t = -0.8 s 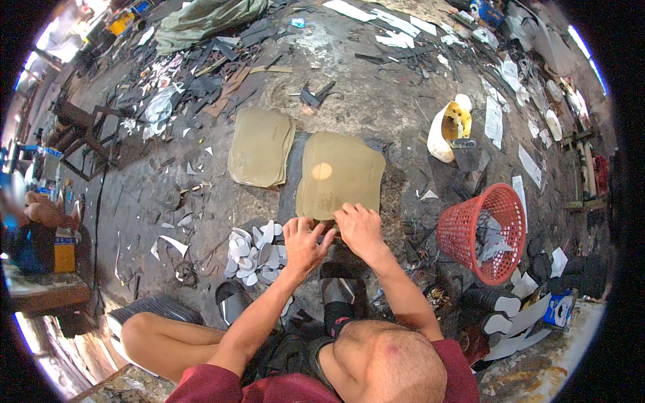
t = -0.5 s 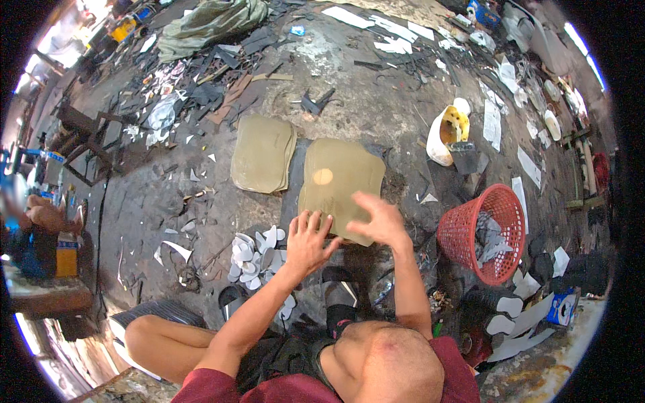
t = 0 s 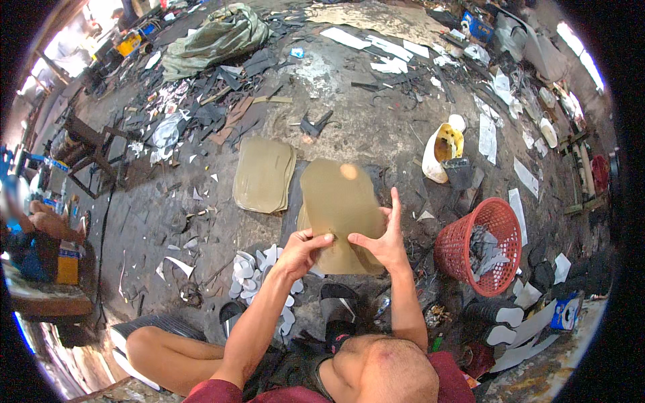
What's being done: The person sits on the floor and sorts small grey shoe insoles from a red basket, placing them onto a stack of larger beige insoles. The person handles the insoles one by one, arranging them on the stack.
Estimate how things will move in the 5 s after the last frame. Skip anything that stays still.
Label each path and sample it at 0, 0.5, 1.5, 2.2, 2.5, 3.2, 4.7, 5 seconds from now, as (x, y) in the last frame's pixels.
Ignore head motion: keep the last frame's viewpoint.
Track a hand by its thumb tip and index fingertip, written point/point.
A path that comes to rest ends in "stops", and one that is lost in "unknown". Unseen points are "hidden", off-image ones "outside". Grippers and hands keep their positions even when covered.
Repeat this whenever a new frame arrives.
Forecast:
large beige insole sheet: (342, 215) (307, 185) (258, 173) stops
large beige insole sheet: hidden hidden (375, 153) (370, 170) (368, 177) (331, 201) (344, 214) (324, 282)
small grey insole piece: hidden hidden hidden (332, 276) (343, 233) (334, 230) hidden hidden
left hand: (327, 239)/(330, 233) (282, 206)/(277, 193) (309, 276)/(307, 269) (324, 283)/(321, 271) (341, 245)/(338, 236) (330, 246)/(334, 234) (319, 244)/(316, 232) (301, 284)/(311, 270)
right hand: (358, 231)/(395, 190) (351, 227)/(381, 199) (396, 162)/(397, 154) (344, 265)/(343, 255) (399, 212)/(397, 210) (356, 222)/(359, 218) (355, 239)/(351, 219) (356, 272)/(354, 230)

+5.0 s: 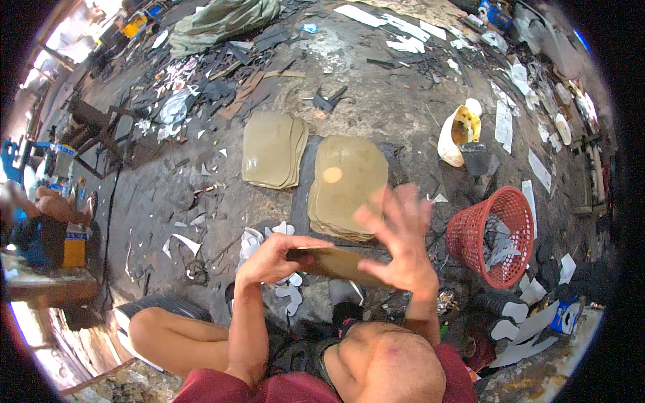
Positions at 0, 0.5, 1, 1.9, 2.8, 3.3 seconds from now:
large beige insole sheet: (335, 263) (349, 186) (349, 186) (349, 186) (349, 185) (340, 182)
small grey insole piece: hidden hidden (327, 237) (296, 224) (315, 220) hidden
left hand: (310, 264)/(321, 249) (291, 236)/(278, 220) (286, 243)/(284, 228) (298, 232)/(291, 232) (315, 229)/(309, 224) (335, 231)/(338, 216)
right hand: (368, 253)/(368, 209) (359, 209)/(379, 189) (331, 235)/(331, 230) (302, 261)/(299, 252) (368, 226)/(370, 216) (343, 226)/(345, 213)

